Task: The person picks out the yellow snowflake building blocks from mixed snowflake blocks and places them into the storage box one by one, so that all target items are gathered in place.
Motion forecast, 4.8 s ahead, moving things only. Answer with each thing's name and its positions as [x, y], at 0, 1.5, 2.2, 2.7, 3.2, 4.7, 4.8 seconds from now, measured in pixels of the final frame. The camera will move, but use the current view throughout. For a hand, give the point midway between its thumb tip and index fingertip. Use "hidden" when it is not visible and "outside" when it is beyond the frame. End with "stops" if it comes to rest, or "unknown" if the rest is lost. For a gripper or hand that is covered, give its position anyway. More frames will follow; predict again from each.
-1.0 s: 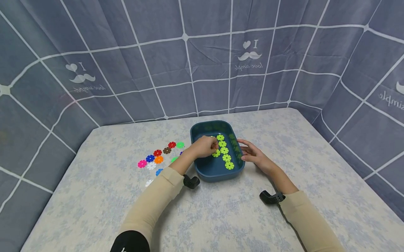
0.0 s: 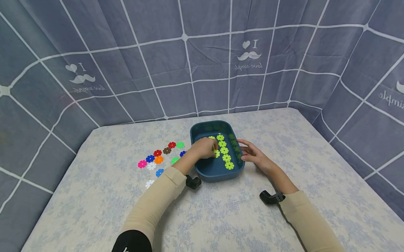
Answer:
left hand: [215, 153] [214, 148] [205, 146] [194, 149] [185, 158] [178, 173] [178, 174]

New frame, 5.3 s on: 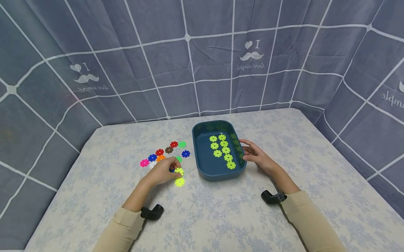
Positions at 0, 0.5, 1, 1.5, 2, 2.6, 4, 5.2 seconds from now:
yellow snowflake block: [179, 172] [180, 171] [180, 172] [180, 169] [186, 159] [197, 155] [217, 157] [219, 159]
left hand: [179, 173] [178, 170] [178, 169] [179, 166] [185, 155] [197, 151] [217, 155] [220, 159]

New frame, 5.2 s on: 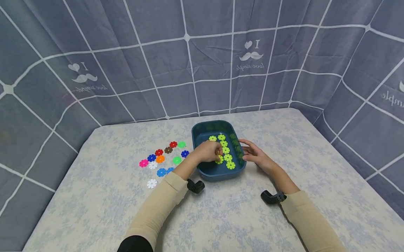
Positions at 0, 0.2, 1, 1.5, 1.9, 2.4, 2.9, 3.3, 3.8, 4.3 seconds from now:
left hand: [219, 159] [219, 160] [219, 161] [220, 157] [219, 152] [211, 150] [200, 153] [192, 156] [184, 166] [179, 175]

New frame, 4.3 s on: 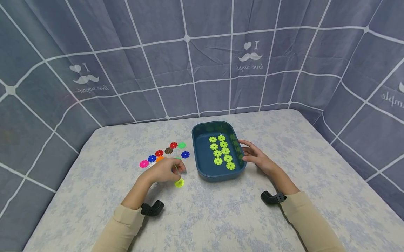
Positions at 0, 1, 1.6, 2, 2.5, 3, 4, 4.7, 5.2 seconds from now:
yellow snowflake block: [179, 183] [179, 183] [180, 182] [179, 181] [180, 171] [184, 166] [204, 160] [214, 162] [219, 165]
left hand: [179, 175] [176, 185] [177, 181] [177, 178] [178, 168] [182, 163] [203, 157] [214, 159] [218, 163]

